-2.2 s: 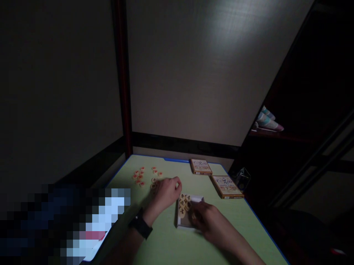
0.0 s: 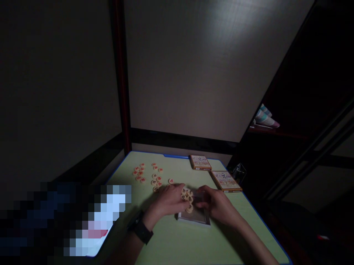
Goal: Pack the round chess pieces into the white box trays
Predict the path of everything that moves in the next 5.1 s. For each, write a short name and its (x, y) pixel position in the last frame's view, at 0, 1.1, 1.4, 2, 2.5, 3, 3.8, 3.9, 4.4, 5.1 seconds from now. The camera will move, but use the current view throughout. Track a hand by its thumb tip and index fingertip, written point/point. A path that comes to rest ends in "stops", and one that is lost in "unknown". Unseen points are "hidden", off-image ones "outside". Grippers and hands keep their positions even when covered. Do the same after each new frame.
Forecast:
round wooden chess piece: hidden hidden hidden (162, 191) (162, 191) (162, 191) (162, 190) (162, 190) (165, 187) (201, 178)
round wooden chess piece: hidden (156, 190) (156, 190) (156, 190) (156, 190) (156, 190) hidden hidden hidden (195, 178)
left hand: (187, 203)/(185, 195) (190, 214)/(187, 187) (190, 213)/(187, 193) (158, 174)/(156, 176) (152, 181)/(154, 178) (152, 185)/(157, 182) (157, 193)/(164, 190) (156, 193)/(164, 190) (162, 189)/(166, 186) (195, 181)/(195, 174)
right hand: (197, 204)/(196, 195) (197, 195)/(194, 195) (197, 195)/(192, 197) (199, 175)/(198, 178) (205, 179)/(203, 182) (203, 180)/(201, 183) (203, 180)/(201, 183) (203, 180)/(201, 183) (204, 179)/(201, 181) (206, 179)/(201, 175)

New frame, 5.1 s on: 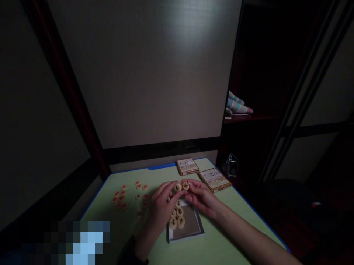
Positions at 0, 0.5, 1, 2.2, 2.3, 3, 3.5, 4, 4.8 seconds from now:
round wooden chess piece: (185, 185) (184, 188) (184, 187) (180, 197) (180, 197) (181, 197) (179, 208) (191, 221) (179, 230)
left hand: (180, 190)/(179, 183) (181, 191)/(176, 187) (178, 191)/(177, 186) (181, 195)/(181, 190) (181, 195)/(181, 190) (182, 194)/(182, 191) (169, 187)/(171, 192) (170, 198)/(172, 205) (171, 198)/(170, 205)
right hand: (188, 186)/(184, 182) (184, 192)/(183, 185) (183, 192)/(184, 185) (182, 199)/(177, 195) (182, 200)/(177, 195) (182, 202)/(178, 201) (179, 213)/(178, 208) (193, 225)/(191, 223) (183, 234)/(173, 234)

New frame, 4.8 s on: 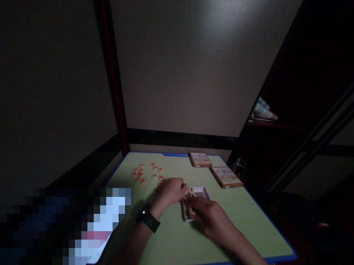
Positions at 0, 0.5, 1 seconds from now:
right hand: (196, 216)/(186, 213) (187, 219)/(186, 218) (188, 224)/(189, 216)

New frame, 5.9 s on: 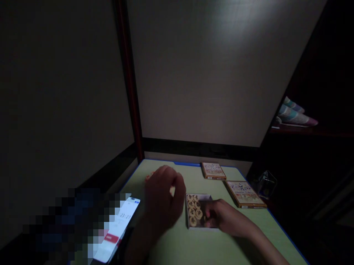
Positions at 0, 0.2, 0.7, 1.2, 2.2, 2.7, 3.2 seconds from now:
round wooden chess piece: hidden hidden hidden (195, 197) (202, 222) (198, 223) (198, 223)
left hand: (175, 179)/(173, 183) (167, 192)/(164, 193) (163, 202)/(166, 203) (195, 199)/(198, 196) (192, 218)/(185, 213) stops
right hand: (210, 225)/(209, 223) (211, 223)/(207, 225) (209, 222)/(204, 224) (202, 203)/(204, 206) (205, 217)/(200, 219) (201, 215)/(197, 214) (204, 213)/(198, 213)

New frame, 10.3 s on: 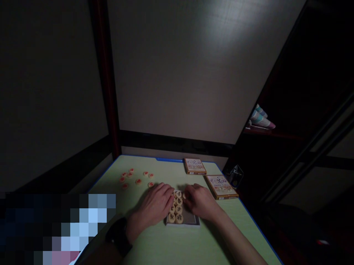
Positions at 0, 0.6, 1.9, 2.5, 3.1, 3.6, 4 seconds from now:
left hand: (172, 195)/(174, 194) (172, 195)/(174, 195) (152, 184)/(152, 186) (154, 186)/(154, 187) (155, 186)/(156, 187) (153, 192)/(155, 186) (155, 187)/(154, 186)
right hand: (186, 200)/(186, 197) (187, 199)/(185, 196) (188, 193)/(185, 194) (187, 193)/(184, 193) (187, 193)/(184, 193) (189, 191)/(185, 191) (190, 189)/(186, 188)

